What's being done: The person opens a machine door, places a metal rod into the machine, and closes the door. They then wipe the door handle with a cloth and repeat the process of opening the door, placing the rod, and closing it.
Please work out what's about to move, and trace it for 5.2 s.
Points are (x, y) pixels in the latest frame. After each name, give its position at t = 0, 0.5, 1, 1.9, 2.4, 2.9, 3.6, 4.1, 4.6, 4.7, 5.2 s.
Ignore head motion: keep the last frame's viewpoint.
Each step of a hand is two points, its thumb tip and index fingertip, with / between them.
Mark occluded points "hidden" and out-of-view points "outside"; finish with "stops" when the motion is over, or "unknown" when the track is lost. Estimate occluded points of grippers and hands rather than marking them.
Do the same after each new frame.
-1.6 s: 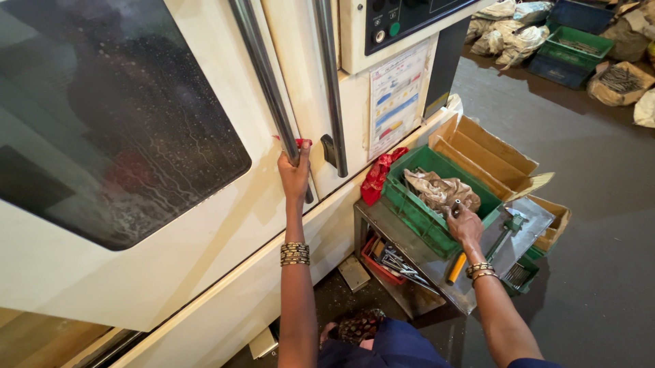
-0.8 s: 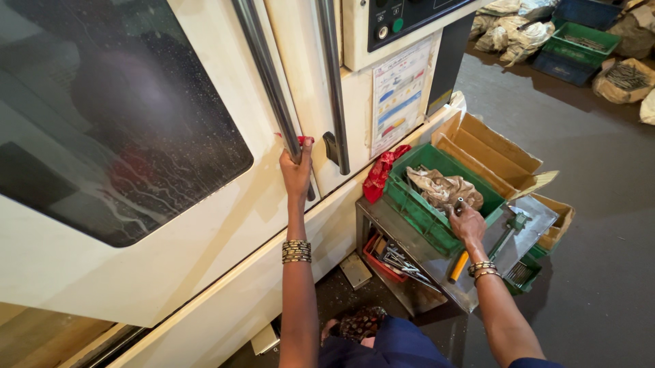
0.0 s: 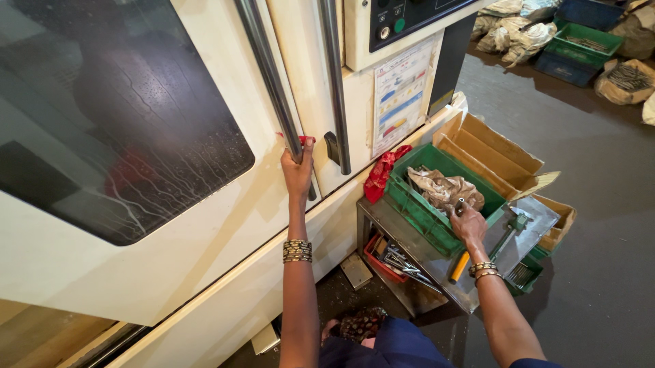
white sliding machine door with window: (128, 121) (128, 121) (128, 121) (128, 121) (128, 121) (128, 121) (135, 119) (109, 149) outside outside outside
hollow metal rod: (460, 208) (460, 207) (460, 206) (465, 206) (438, 189) (320, 188) (282, 149) (252, 178) (179, 219) (164, 222) (115, 258)
left hand: (310, 140)/(311, 146) (310, 140)/(311, 145) (311, 140)/(312, 144) (310, 139)/(312, 144) (324, 158)/(307, 147) (320, 194)/(315, 182) (279, 129)/(287, 139) (237, 156)/(237, 138) (151, 203)/(178, 188) (139, 208)/(167, 198) (77, 246)/(116, 233)
right hand: (451, 207)/(456, 205) (450, 205)/(456, 206) (450, 206)/(456, 204) (456, 199)/(458, 196) (435, 186)/(433, 186) (317, 201)/(317, 182) (411, 213)/(412, 201) (398, 225)/(396, 219) (364, 248)/(362, 244) (352, 251)/(350, 245) (258, 221)/(251, 214)

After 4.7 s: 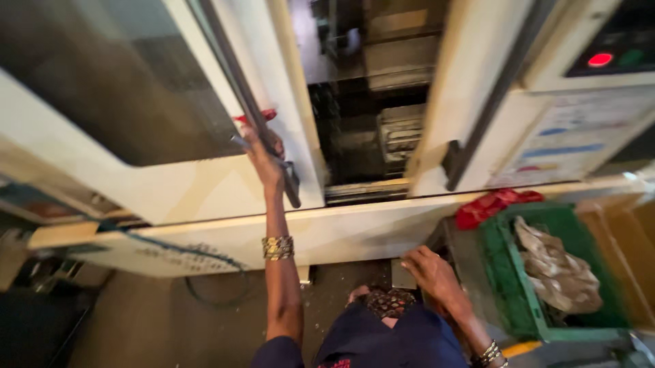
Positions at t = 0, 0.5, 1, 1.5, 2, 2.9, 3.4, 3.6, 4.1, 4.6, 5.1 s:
white sliding machine door with window: (118, 72) (55, 83) (37, 71) (27, 78) stops
hollow metal rod: (258, 151) (210, 163) (200, 167) (192, 170) stops
shiny metal rod: hidden (304, 55) (304, 55) (314, 45) (314, 43) (318, 37) (320, 37) (319, 37) (315, 33) (319, 34) (311, 43)
left hand: (244, 131)/(270, 131) (189, 140)/(220, 143) (182, 146)/(198, 143) (178, 153)/(185, 140) (174, 151)/(189, 148) (170, 149)/(188, 149) (177, 148)/(184, 140) (174, 153)/(192, 148) (173, 158)/(183, 155) (179, 154)/(177, 143) (178, 152)/(187, 139)
right hand: (403, 264)/(405, 258) (333, 188)/(331, 178) (317, 57)/(313, 61) (313, 45)/(309, 52) (312, 37)/(310, 45) (310, 43)/(310, 47) (319, 42)/(320, 43) (317, 43)/(319, 45) (314, 40)/(313, 40) (318, 42)/(318, 45) (326, 59)/(333, 57)

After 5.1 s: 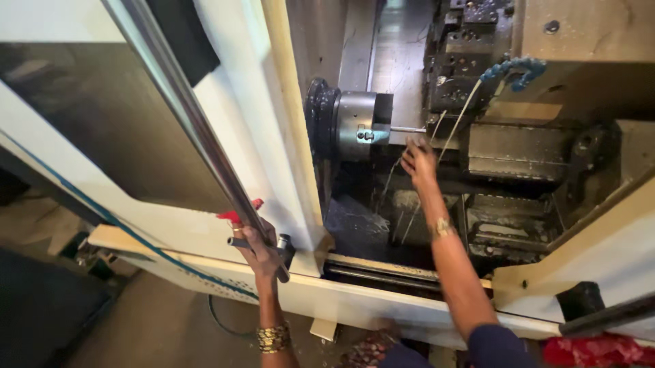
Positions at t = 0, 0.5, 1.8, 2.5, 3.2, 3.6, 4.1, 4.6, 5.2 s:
white sliding machine door with window: (128, 133) (170, 157) (308, 145) (349, 134) (348, 157) (360, 143) stops
hollow metal rod: (251, 245) (231, 240) (395, 256) (465, 276) (462, 298) (499, 340) (469, 335) (431, 349) (431, 358)
left hand: (246, 228)/(257, 209) (213, 218)/(241, 206) (390, 234)/(403, 216) (464, 253)/(481, 242) (481, 282)/(461, 257) (534, 337)/(483, 284) (439, 307)/(444, 282) (435, 319)/(458, 308) (421, 307)/(454, 324)
right hand: (409, 141)/(417, 139) (496, 304)/(500, 308) (593, 339)/(606, 340) outside (529, 357)/(530, 348) (499, 355)/(502, 329) (473, 347)/(451, 337) outside/(501, 348) outside

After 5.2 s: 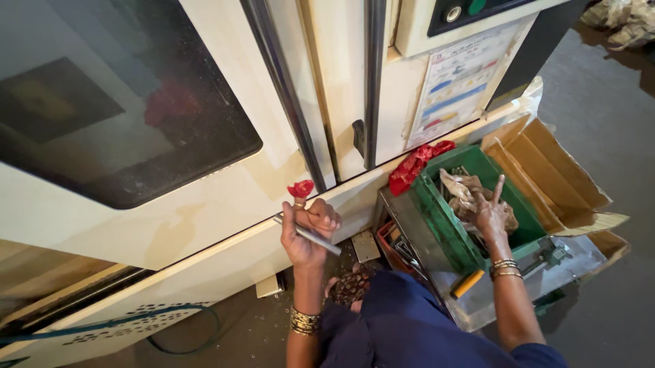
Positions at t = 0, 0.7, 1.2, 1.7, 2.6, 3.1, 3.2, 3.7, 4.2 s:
hollow metal rod: (307, 235) (354, 236) hidden hidden hidden hidden hidden hidden hidden
beige wiping cloth: (475, 202) (373, 213) (386, 246) (378, 258) (379, 245) (352, 258) (357, 254) (366, 243) (361, 254)
left hand: (282, 205)/(307, 200) (372, 222)/(369, 202) (356, 226)/(375, 223) (379, 226)/(385, 221) (374, 238)/(374, 224) (329, 212)/(316, 198) (328, 216)/(312, 206) (370, 226)/(355, 210) (340, 217)/(345, 216)
right hand: (468, 205)/(472, 190) (370, 259)/(364, 246) (374, 255)/(368, 243) (386, 249)/(376, 229) (382, 250)/(373, 231) (365, 265)/(360, 240) (368, 252)/(363, 233) (376, 232)/(367, 215) (360, 252)/(349, 232)

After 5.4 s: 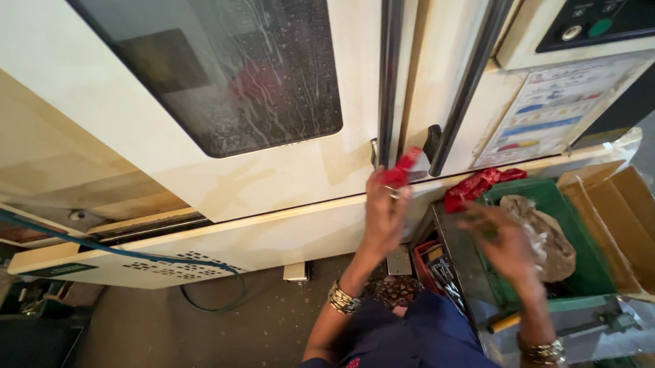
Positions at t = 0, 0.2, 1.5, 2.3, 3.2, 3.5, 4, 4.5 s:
white sliding machine door with window: (235, 74) (235, 74) (221, 42) (223, 47) (211, 48) (207, 45) (170, 58) (93, 86)
hollow metal rod: hidden (425, 211) (532, 226) (545, 243) (533, 239) (530, 238) (542, 240) (540, 239)
left hand: (408, 186)/(416, 169) (440, 207)/(438, 188) (391, 75)/(377, 64) (391, 74)/(378, 57) (360, 77)/(345, 69) (354, 77)/(338, 71) (314, 88)/(289, 79) (249, 102)/(229, 101)
right hand: (466, 230)/(468, 207) (424, 232)/(426, 216) (515, 211)/(514, 208) (536, 232)/(550, 237) (531, 223)/(526, 229) (530, 225)/(527, 231) (541, 223)/(542, 229) (539, 218)/(545, 227)

